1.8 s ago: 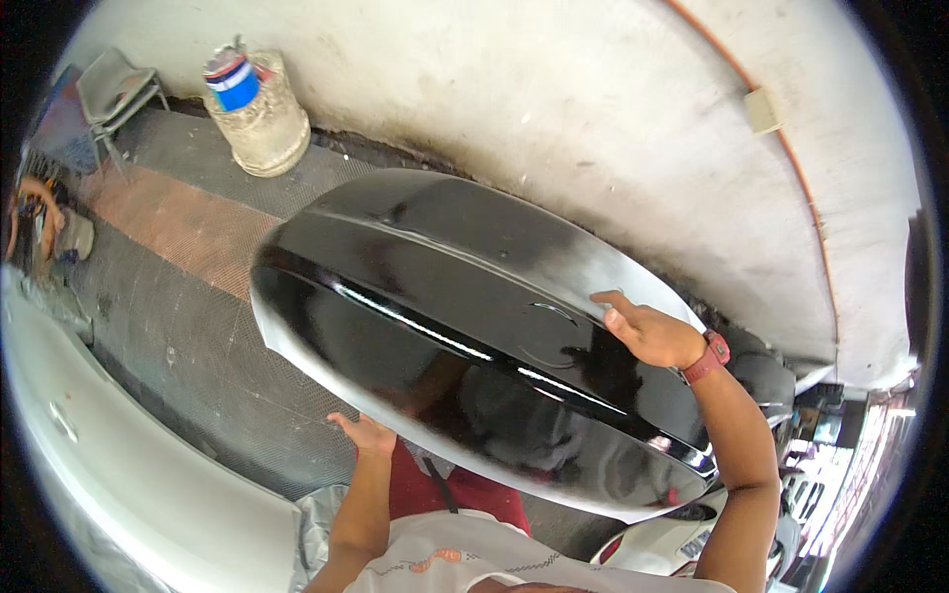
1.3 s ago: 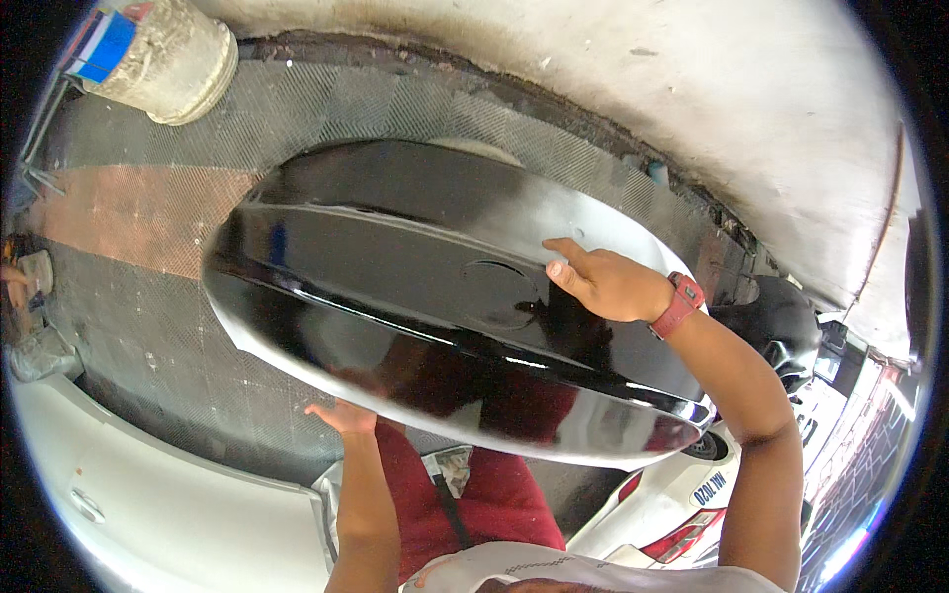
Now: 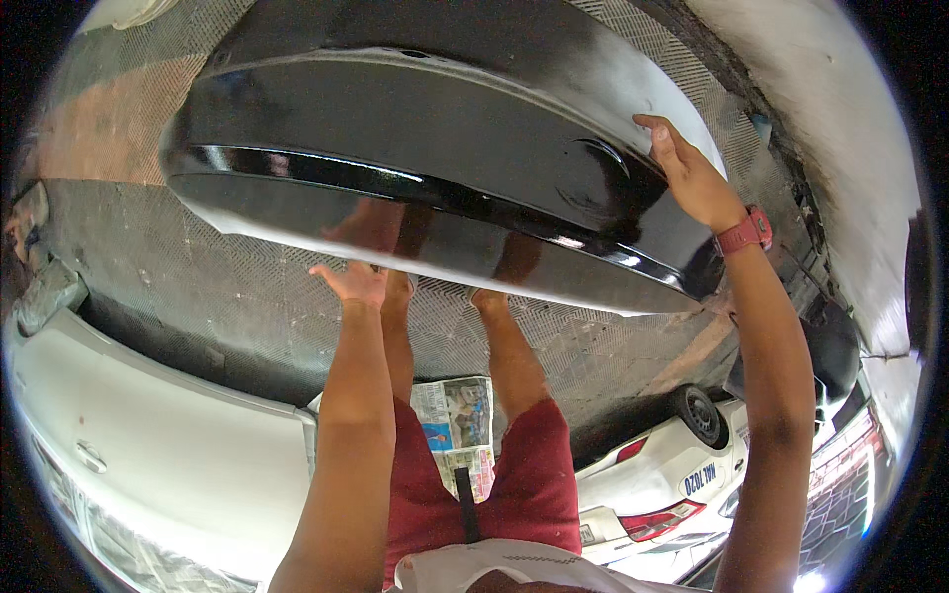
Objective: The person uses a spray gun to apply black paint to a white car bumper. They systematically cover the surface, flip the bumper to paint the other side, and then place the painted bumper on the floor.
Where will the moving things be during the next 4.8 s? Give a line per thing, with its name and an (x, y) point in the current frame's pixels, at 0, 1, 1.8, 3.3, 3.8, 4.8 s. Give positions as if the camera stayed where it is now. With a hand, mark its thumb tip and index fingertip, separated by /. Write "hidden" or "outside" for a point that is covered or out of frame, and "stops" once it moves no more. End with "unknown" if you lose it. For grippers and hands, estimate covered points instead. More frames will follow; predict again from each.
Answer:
glossy black car trunk lid: (445, 163) (445, 166) (442, 161) (472, 145) (558, 174) (558, 174)
left hand: (304, 271)/(349, 238) (309, 250)/(361, 223) (313, 256)/(364, 228) (311, 240)/(356, 225) (358, 393)/(352, 374) (363, 437)/(321, 393)
right hand: (655, 126)/(641, 127) (667, 108)/(650, 103) (669, 121)/(654, 114) (673, 100)/(661, 98) (658, 345)/(679, 310) (535, 489)/(506, 471)

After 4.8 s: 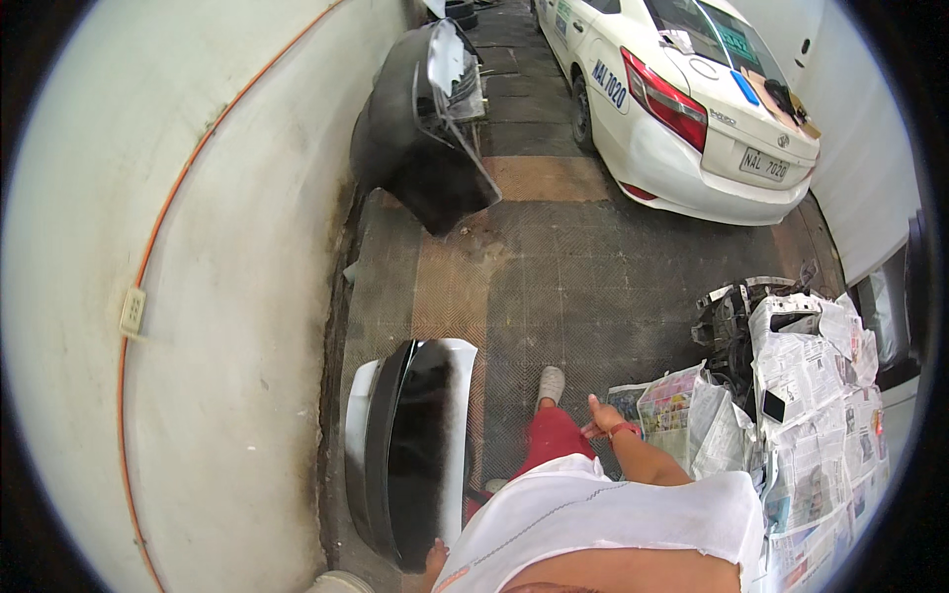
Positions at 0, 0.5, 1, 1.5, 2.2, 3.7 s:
left hand: (443, 533)/(445, 541) (467, 392)/(465, 408) (531, 214)/(522, 221) (552, 131)/(547, 140) (521, 113)/(516, 126) (478, 31)/(476, 38)
right hand: (586, 397)/(584, 419) (627, 321)/(632, 330) (636, 259)/(642, 274) (626, 173)/(625, 189) (558, 53)/(558, 62) (546, 27)/(550, 33)

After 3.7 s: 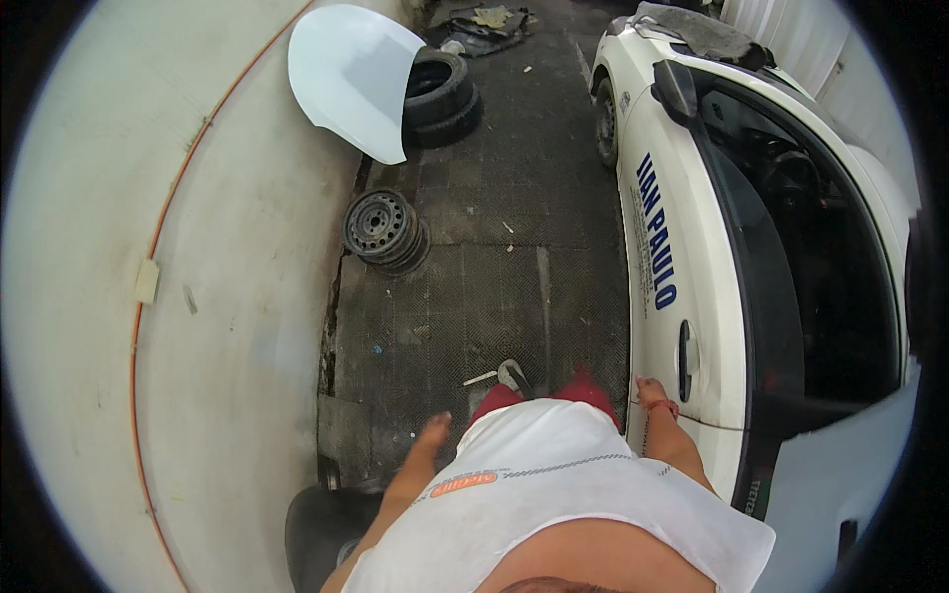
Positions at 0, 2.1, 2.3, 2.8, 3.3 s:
left hand: (448, 413)/(447, 417) outside outside outside unknown
right hand: (634, 376)/(638, 386) (505, 61)/(514, 69) (499, 53)/(508, 60) (474, 71)/(485, 78) (448, 72)/(460, 76)

